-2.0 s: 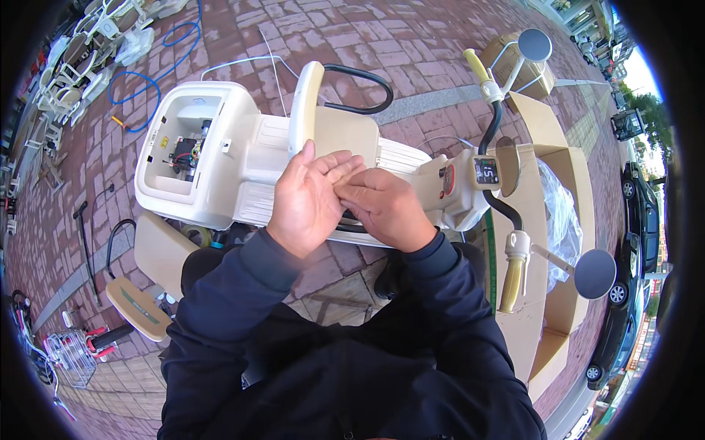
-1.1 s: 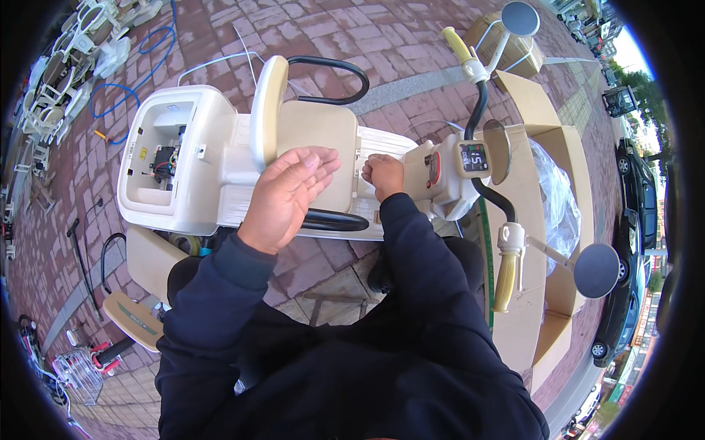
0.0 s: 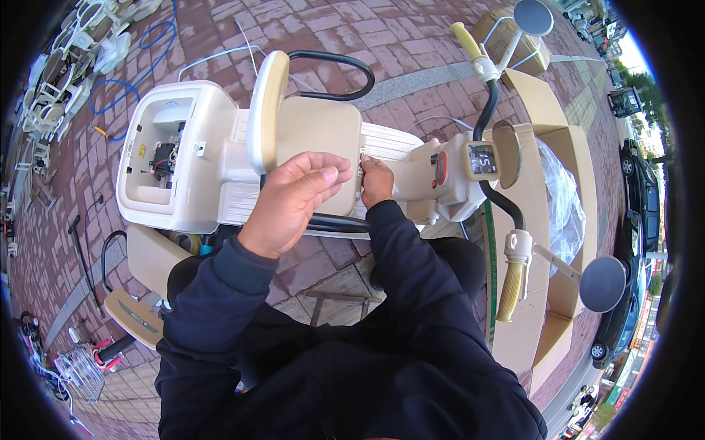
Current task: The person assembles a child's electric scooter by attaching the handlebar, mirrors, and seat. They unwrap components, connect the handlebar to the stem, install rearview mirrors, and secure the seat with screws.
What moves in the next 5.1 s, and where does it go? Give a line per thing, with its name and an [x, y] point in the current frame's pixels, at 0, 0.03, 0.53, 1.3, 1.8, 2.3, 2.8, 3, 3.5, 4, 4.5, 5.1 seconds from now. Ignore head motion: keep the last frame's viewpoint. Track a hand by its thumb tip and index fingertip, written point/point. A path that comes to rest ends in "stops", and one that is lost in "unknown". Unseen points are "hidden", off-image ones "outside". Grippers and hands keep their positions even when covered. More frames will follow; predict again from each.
right hand: [364, 155]/[359, 155] [364, 155]/[359, 156] [363, 155]/[358, 157] [363, 156]/[358, 157] [364, 155]/[358, 156] [365, 156]/[360, 156] [367, 156]/[361, 157] [368, 156]/[362, 157] [370, 153]/[363, 158] [370, 155]/[367, 151] [382, 186]/[383, 192] [343, 247]/[344, 253]

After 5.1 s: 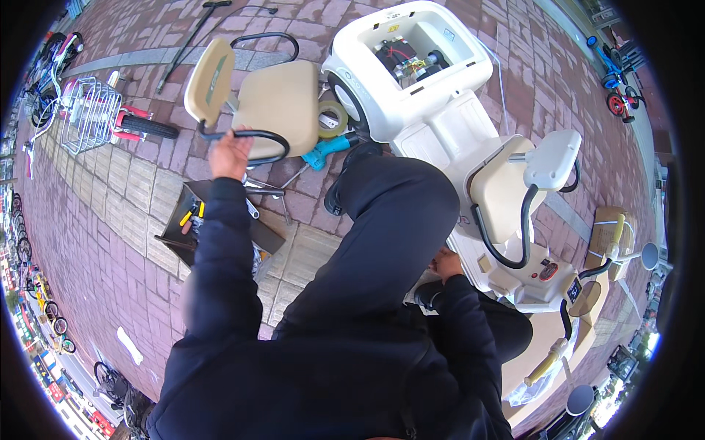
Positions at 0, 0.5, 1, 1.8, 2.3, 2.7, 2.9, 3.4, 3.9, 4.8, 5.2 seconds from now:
beige seat with green-striped backrest and black armrests: [259, 102] [239, 118] [256, 98] stops
screwdriver with red and black handle: hidden hidden hidden hidden hidden [343, 147] [353, 127] [494, 282] [473, 272] [468, 259] [469, 259]
roll of yellowish packing tape: [329, 119] [329, 119] [326, 120] [281, 154] [281, 154] [281, 154] [281, 154] hidden hidden hidden hidden
left hand: [228, 132]/[235, 129] [203, 166]/[197, 171] [328, 145]/[326, 127] [335, 130]/[336, 124] [335, 132]/[335, 126] [332, 148]/[330, 144] [341, 128]/[342, 122] [486, 273]/[492, 270] [540, 236]/[538, 227] [507, 210]/[507, 209] [509, 210]/[509, 206]
right hand: [435, 251]/[431, 255] [433, 247]/[431, 248] [438, 235]/[436, 234] [420, 256]/[420, 254] [415, 255]/[416, 252] [419, 249]/[417, 245] [413, 223]/[415, 220] [483, 299]/[494, 289] [458, 282]/[454, 284] [459, 265]/[452, 272] [460, 267]/[453, 273]

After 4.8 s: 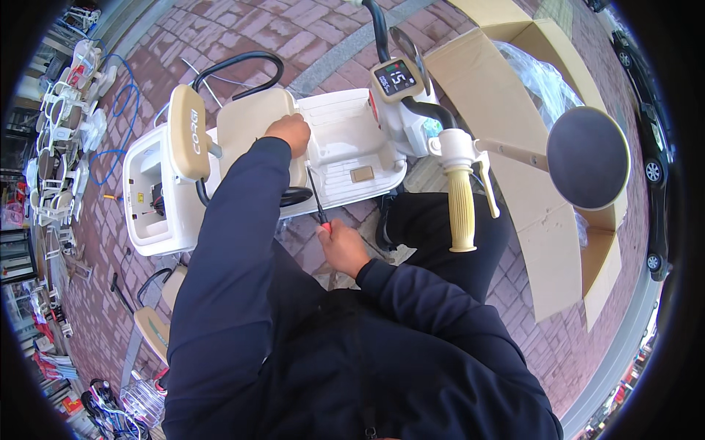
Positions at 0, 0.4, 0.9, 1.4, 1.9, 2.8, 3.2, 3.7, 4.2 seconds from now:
right hand: [319, 229]/[332, 233] [320, 229]/[333, 232] [321, 229]/[333, 232] [320, 230]/[334, 231] [330, 223]/[331, 231] [326, 222]/[325, 231] [319, 223]/[317, 234] stops

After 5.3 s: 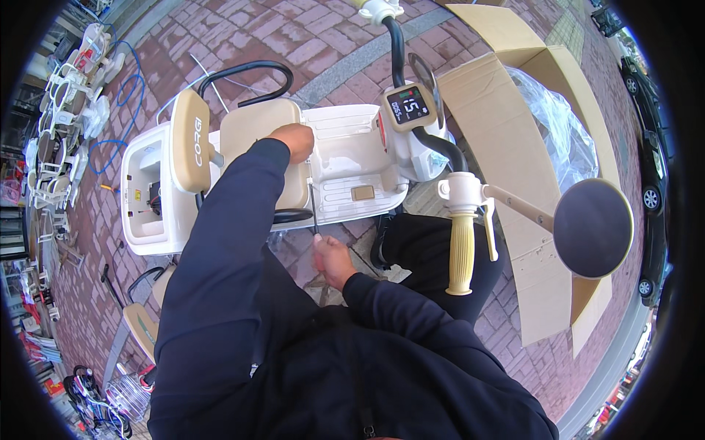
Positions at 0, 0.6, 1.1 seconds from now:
screwdriver with red and black handle: [316, 231] [319, 228] [345, 186]
left hand: [300, 150]/[301, 150] [298, 150]/[301, 151] [284, 141]/[283, 131]
right hand: [318, 233]/[314, 244] [316, 235]/[319, 243] [341, 201]/[347, 189]

